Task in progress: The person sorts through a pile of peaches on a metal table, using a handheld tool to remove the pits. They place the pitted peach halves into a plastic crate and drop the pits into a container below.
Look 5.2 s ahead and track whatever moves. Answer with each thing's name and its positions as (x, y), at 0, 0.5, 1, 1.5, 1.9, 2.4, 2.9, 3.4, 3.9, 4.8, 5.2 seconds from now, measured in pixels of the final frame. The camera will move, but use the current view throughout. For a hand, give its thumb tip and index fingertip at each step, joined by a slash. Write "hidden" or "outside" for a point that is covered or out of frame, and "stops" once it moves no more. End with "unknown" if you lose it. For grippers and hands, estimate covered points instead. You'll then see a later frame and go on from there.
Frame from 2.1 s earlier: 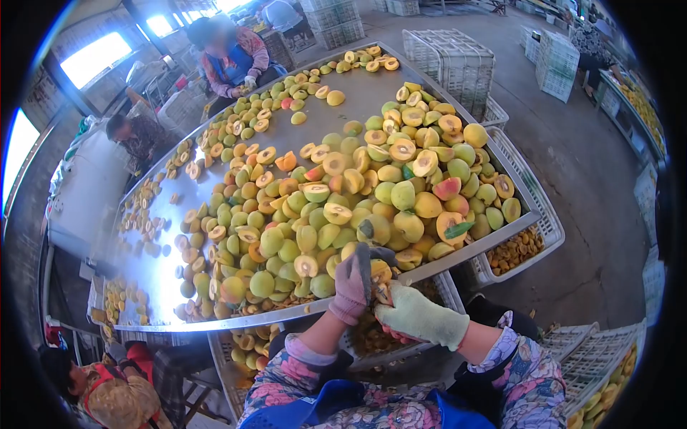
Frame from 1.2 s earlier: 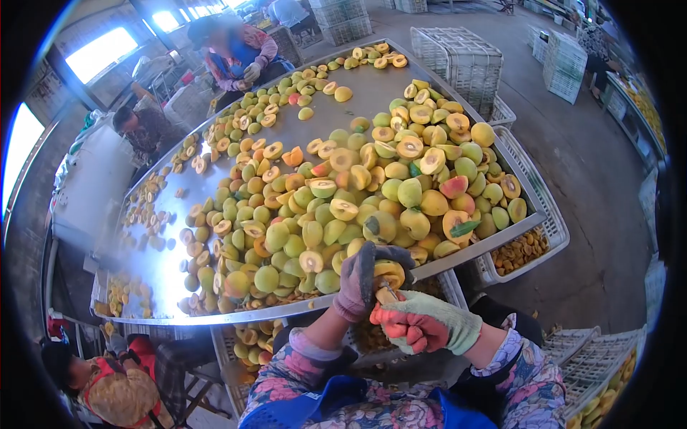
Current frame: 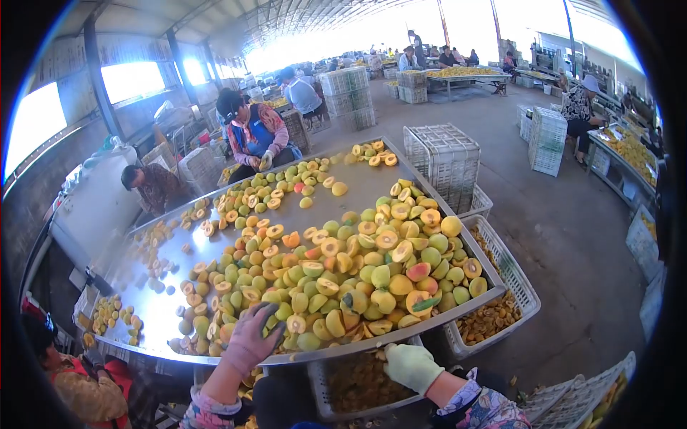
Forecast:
small metal pitting knife: (382, 355) (386, 354) (388, 345) (390, 334) (386, 301) (365, 316) (360, 328) (358, 335) (356, 341) (353, 367) (374, 363)
yellow peach half: hidden hidden (384, 203) (368, 219) (363, 319) (341, 314) (353, 326) (350, 327) (351, 326) (340, 322) hidden
left hand: (282, 327)/(275, 308) (372, 217)/(371, 197) (389, 222)/(389, 202) (368, 224)/(368, 210) (364, 324)/(370, 310) (348, 324)/(347, 296) (352, 332)/(347, 310) (354, 319)/(356, 309) (348, 312)/(357, 315) (342, 321)/(342, 305) (239, 366)/(231, 356)
right hand: (391, 362)/(392, 357) (395, 362)/(392, 358) (391, 352)/(396, 354) (396, 337)/(395, 337) (381, 310)/(378, 315) (358, 330)/(365, 328) (361, 337)/(368, 328) (354, 347)/(359, 341) (350, 353)/(355, 353) (361, 376)/(365, 371) (390, 368)/(390, 362)

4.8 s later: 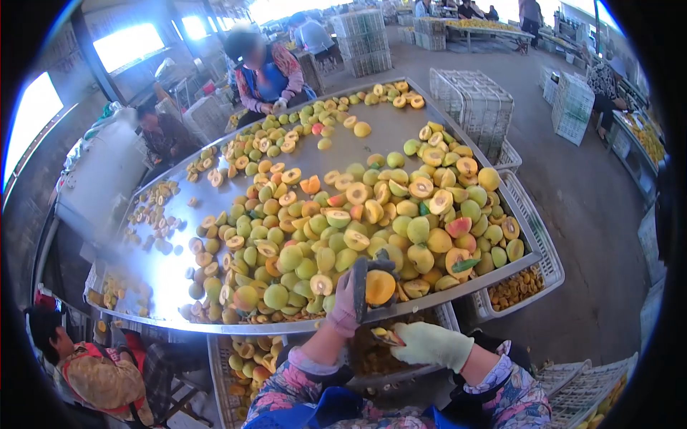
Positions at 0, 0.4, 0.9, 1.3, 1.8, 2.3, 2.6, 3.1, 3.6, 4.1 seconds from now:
small metal pitting knife: (388, 337) (407, 330) (423, 323) (430, 329) (437, 315) (424, 280) (414, 268) (389, 284) (385, 297) (385, 303)
yellow peach half: hidden hidden hidden hidden (436, 151) (401, 280) (389, 278) (372, 281) (377, 289) (380, 290)
left hand: (381, 286)/(379, 266) (257, 339)/(248, 328) (385, 228)/(378, 201) (435, 169)/(438, 136) (436, 169)/(431, 141) (402, 276)/(393, 264) (378, 260)/(403, 263) (378, 297)/(369, 260) (380, 292)/(376, 274) (374, 266)/(389, 276)
right hand: (396, 348)/(400, 341) (424, 336)/(423, 329) (437, 339)/(436, 331) (437, 340)/(436, 342) (448, 322)/(445, 323) (409, 300)/(415, 283) (400, 285)/(403, 277) (386, 294)/(393, 285) (385, 308)/(391, 296) (380, 318)/(385, 317)

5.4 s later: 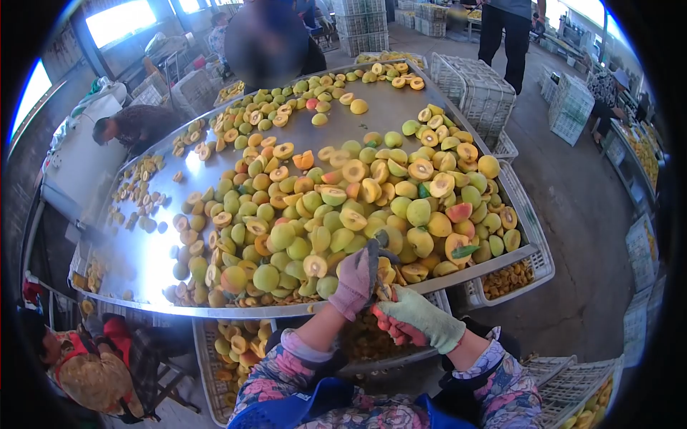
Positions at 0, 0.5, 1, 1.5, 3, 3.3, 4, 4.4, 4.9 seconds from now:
small metal pitting knife: (385, 294) (383, 308) (387, 347) (397, 326) hidden hidden (402, 274) outside (331, 388)
yellow peach half: (383, 272) (386, 273) (282, 313) hidden hidden hidden hidden hidden hidden
yellow peach half: hidden hidden hidden hidden hidden hidden (364, 291) (319, 403) (324, 362)
left hand: (387, 265)/(385, 253) (384, 266)/(382, 246) (256, 294)/(270, 288) (251, 328)/(245, 312) unknown
right hand: (377, 308)/(381, 312) (366, 323)/(374, 323) (401, 362)/(403, 350) (395, 336)/(400, 326) unknown

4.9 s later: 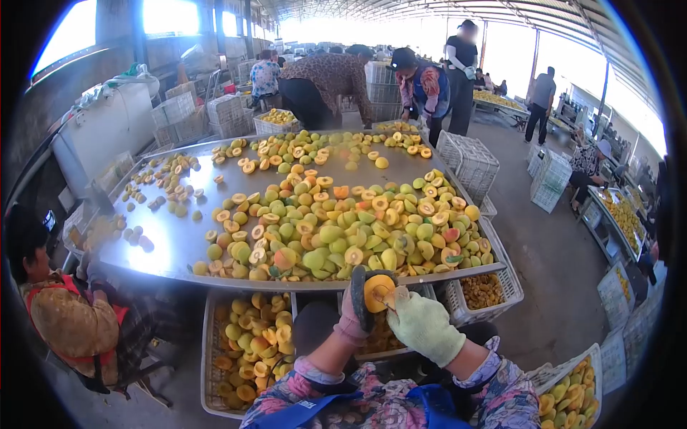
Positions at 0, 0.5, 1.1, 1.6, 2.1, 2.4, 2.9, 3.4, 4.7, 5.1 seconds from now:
small metal pitting knife: (391, 300) (395, 285) (389, 289) (389, 297) (392, 293) (401, 297) (426, 310) (454, 249) (423, 277) (399, 296)
yellow peach half: (379, 293) (372, 276) (378, 284) (381, 285) (388, 279) (396, 282) (348, 277) hidden hidden hidden
yellow peach half: hidden hidden hidden hidden hidden hidden hidden hidden (399, 284) (388, 298)
left hand: (358, 272)/(386, 275) (361, 266)/(375, 258) (379, 274)/(385, 263) (380, 272)/(390, 270) (377, 265)/(393, 264) (387, 266)/(399, 268) (355, 277)/(354, 264) (378, 254)/(370, 232) (390, 273)/(403, 277) (391, 292)/(392, 285)
right hand: (393, 313)/(399, 300) (389, 295)/(389, 285) (391, 300)/(398, 290) (385, 308)/(391, 302) (387, 305)/(387, 309) (396, 307)/(398, 312) (428, 318)/(425, 316) (447, 257)/(449, 259) (415, 286)/(415, 281) (400, 305)/(406, 296)

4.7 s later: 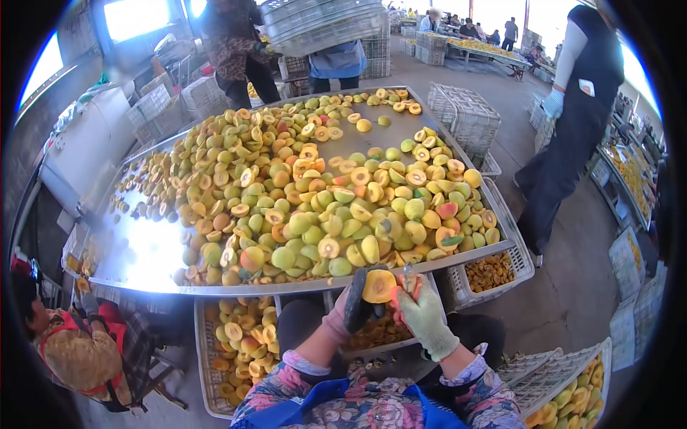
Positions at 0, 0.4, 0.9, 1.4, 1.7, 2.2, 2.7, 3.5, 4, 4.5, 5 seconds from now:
small metal pitting knife: (408, 279) (379, 303) (376, 306) (373, 310) (371, 312) (367, 313) (376, 329) (429, 261) (453, 247) (451, 244) (393, 270)
yellow peach half: (379, 286) (370, 298) (368, 300) (367, 300) (368, 299) (367, 296) (367, 289) hidden hidden hidden hidden
yellow peach half: hidden hidden hidden hidden hidden hidden hidden hidden (446, 182) (428, 246) (372, 290)
left hand: (365, 277)/(385, 276) (373, 291)/(375, 281) (374, 295)/(375, 288) (372, 287)/(372, 281) (361, 276)/(374, 282) (357, 275)/(371, 279) (361, 277)/(369, 272) (374, 206)/(364, 187) (449, 195)/(444, 180) (425, 268)/(427, 226) (373, 294)/(376, 269)
right hand: (397, 292)/(398, 284) (380, 313)/(388, 302) (378, 316)/(385, 307) (373, 321)/(378, 309) (370, 327)/(375, 323) (363, 321)/(362, 329) (377, 341)/(381, 342) (424, 268)/(431, 267) (446, 255)/(450, 251) (444, 251)/(438, 251) (385, 289)/(384, 279)

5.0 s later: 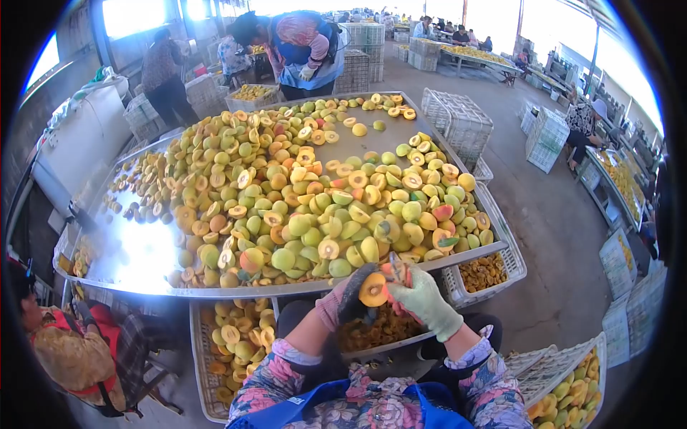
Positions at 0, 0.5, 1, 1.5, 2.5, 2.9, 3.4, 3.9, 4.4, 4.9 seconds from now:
small metal pitting knife: (396, 268) (373, 290) (365, 298) (359, 299) (354, 304) (350, 304) (348, 305) (386, 307) (395, 292) (443, 250)
yellow peach half: (374, 290) (363, 289) (363, 290) (354, 290) (351, 288) (351, 288) (349, 289) (321, 293) hidden hidden
left hand: (375, 293)/(377, 269) (372, 290)/(370, 274) (367, 288)/(359, 274) (336, 261)/(361, 276) (327, 262)/(358, 277) (327, 262)/(358, 277) (335, 262)/(358, 281) (305, 273)/(320, 275) (288, 269)/(279, 253) (438, 184)/(424, 168)
right hand: (389, 286)/(387, 277) (376, 304)/(383, 294) (366, 309)/(373, 300) (353, 312)/(359, 315) (346, 317)/(351, 318) (344, 318)/(348, 320) (341, 318)/(346, 322) (391, 317)/(394, 312) (395, 304)/(398, 299) (441, 251)/(439, 254)

